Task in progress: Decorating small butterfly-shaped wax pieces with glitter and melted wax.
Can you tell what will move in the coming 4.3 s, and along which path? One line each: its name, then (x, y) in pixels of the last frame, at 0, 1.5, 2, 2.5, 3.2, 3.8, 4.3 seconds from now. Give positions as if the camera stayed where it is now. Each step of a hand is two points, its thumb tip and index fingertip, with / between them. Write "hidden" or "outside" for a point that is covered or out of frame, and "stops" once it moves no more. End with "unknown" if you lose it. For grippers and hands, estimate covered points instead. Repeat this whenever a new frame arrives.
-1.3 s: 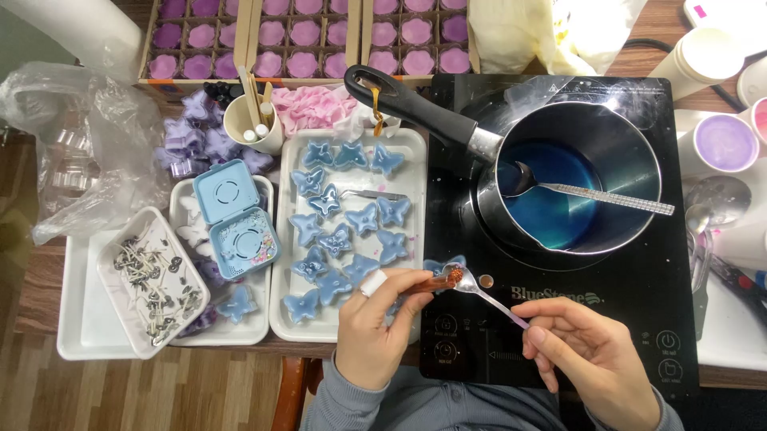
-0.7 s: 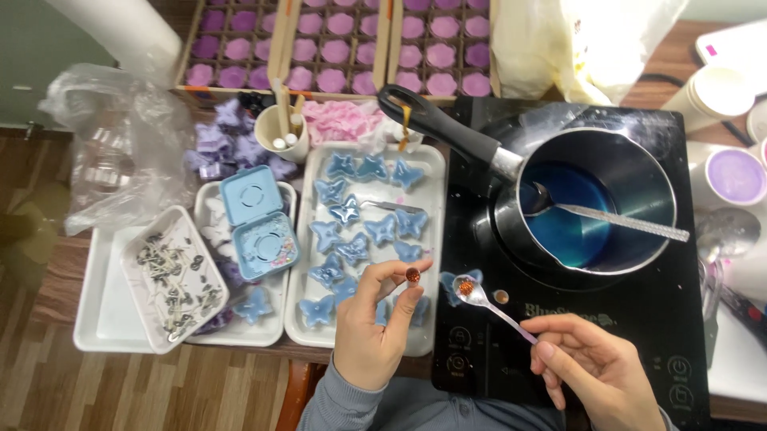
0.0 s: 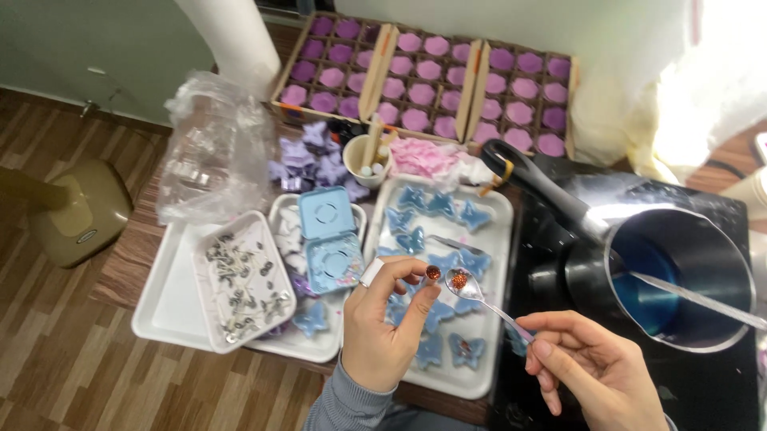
small vial of copper glitter: (431, 274) (347, 153) (352, 160) hidden hidden (327, 131) (327, 131)
small metal spoon: (500, 312) (400, 180) (404, 179) (403, 179) (403, 176) (398, 173) (375, 188)
left hand: (436, 287)/(423, 269) (355, 158)/(345, 151) (359, 160)/(351, 154) (363, 163)/(355, 159) (367, 161)/(357, 159) (364, 172)/(365, 175) (379, 193)/(398, 205)
right hand: (542, 346)/(527, 325) (414, 196)/(410, 188) (420, 197)/(416, 186) (421, 198)/(415, 186) (422, 196)/(417, 186) (415, 195)/(414, 179) (397, 210)/(404, 205)

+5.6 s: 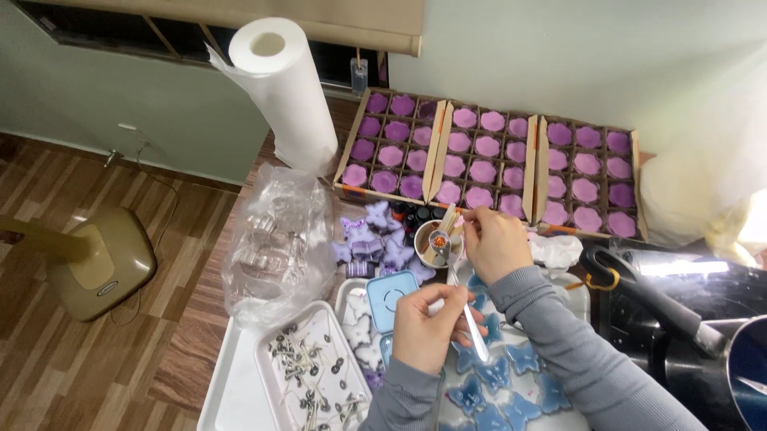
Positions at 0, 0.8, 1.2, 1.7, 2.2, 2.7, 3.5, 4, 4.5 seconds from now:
small metal spoon: (463, 300) (469, 330) outside outside outside outside outside stops
wooden craft stick: (458, 224) (520, 241) (648, 390) outside outside outside outside outside outside
left hand: (461, 291)/(471, 301) (476, 325)/(487, 333) outside outside outside outside outside outside outside
right hand: (467, 223)/(469, 220) (535, 245)/(537, 237) outside/(737, 426) outside outside outside outside outside outside

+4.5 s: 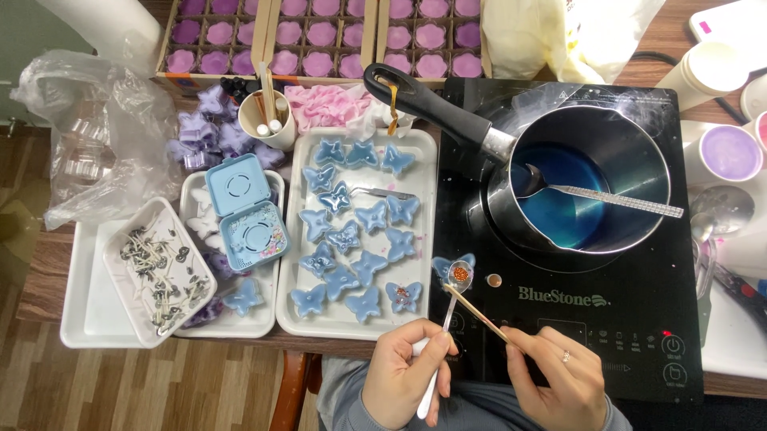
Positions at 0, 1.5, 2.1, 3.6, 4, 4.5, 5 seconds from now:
left hand: (443, 337)/(452, 352) (444, 330)/(453, 350) (442, 329)/(452, 350) (441, 328)/(454, 349) (439, 328)/(449, 350) (437, 326)/(448, 347) (433, 325)/(444, 345)

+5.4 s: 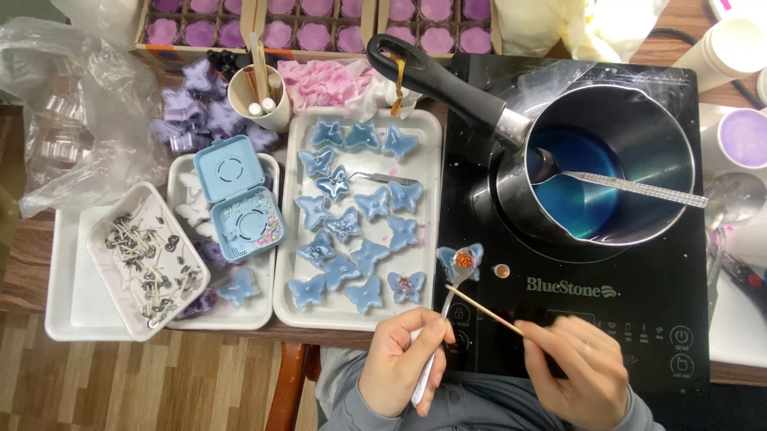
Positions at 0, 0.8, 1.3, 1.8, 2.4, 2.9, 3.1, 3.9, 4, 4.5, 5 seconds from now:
wooden craft stick: (488, 311) (497, 316) (496, 319) (496, 316) (501, 311) (500, 306) (500, 309) (500, 321) (497, 315) (499, 324) (489, 326)
left hand: (438, 321)/(450, 342) (445, 324)/(455, 347) (443, 326)/(456, 349) (447, 328)/(457, 352) (451, 321)/(462, 344) (451, 317)/(462, 340) (452, 316)/(462, 338) (446, 330)/(459, 352) (448, 327)/(460, 352) (447, 329)/(458, 354) (444, 334)/(454, 358)
right hand: (531, 333)/(526, 320) (541, 334)/(535, 325) (544, 337)/(535, 326) (543, 337)/(535, 326) (549, 334)/(542, 322) (544, 333)/(538, 320) (545, 333)/(537, 320) (550, 338)/(542, 329) (546, 335)/(537, 323) (549, 342)/(543, 331) (537, 343)/(530, 332)

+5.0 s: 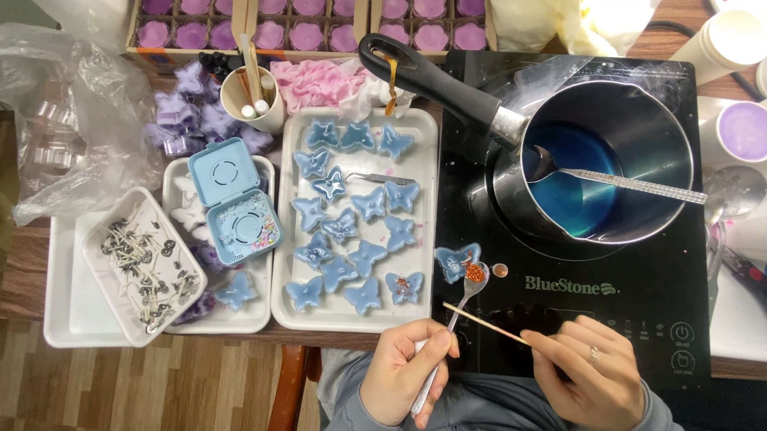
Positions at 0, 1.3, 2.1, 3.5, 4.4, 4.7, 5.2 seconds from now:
small metal spoon: (446, 336) (437, 334) (433, 325) (439, 328) stops
left hand: (443, 333)/(454, 357) (434, 332)/(445, 354) (431, 323)/(442, 345) (436, 324)/(449, 349) stops
right hand: (536, 340)/(530, 329) (527, 339)/(519, 322) (526, 336)/(517, 321) (529, 337)/(522, 324) (532, 334)/(525, 325) (530, 340)/(523, 330) (527, 340)/(522, 332)

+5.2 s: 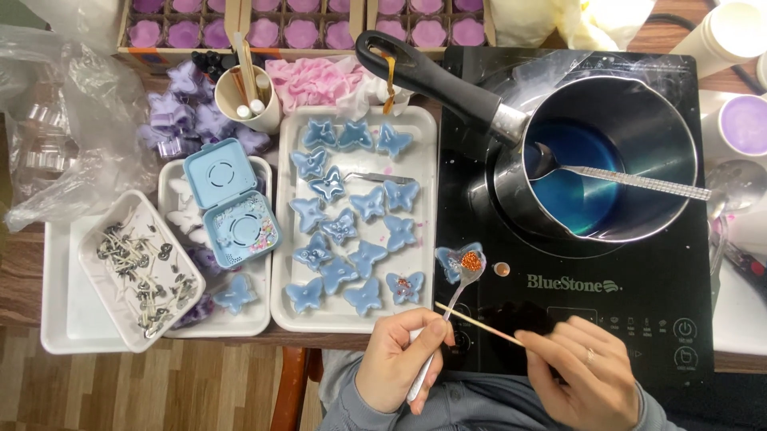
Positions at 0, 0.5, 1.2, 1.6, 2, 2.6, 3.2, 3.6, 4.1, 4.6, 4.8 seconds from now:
small metal spoon: (441, 324) (439, 328) (435, 334) (435, 335) (435, 339) (434, 339) (437, 340) (438, 339) (443, 338) stops
wooden craft stick: (481, 324) (478, 327) (476, 343) (476, 342) (474, 344) (475, 338) (477, 339) (477, 339) (481, 340) (478, 328) (479, 328)
left hand: (438, 321)/(450, 346) (435, 325)/(448, 349) (432, 332)/(443, 356) (432, 332)/(443, 356) (431, 340)/(441, 364) (429, 336)/(441, 362) (434, 340)/(442, 365) (434, 339)/(444, 364) (440, 337)/(449, 363) stops
right hand: (529, 340)/(524, 331) (522, 343)/(520, 332) (527, 356)/(518, 343) (527, 355)/(519, 342) (524, 356)/(517, 341) (528, 349)/(521, 336) (531, 354)/(521, 340) (530, 353)/(521, 340) (535, 355)/(527, 346) (527, 344)/(521, 330) (529, 347)/(524, 333)

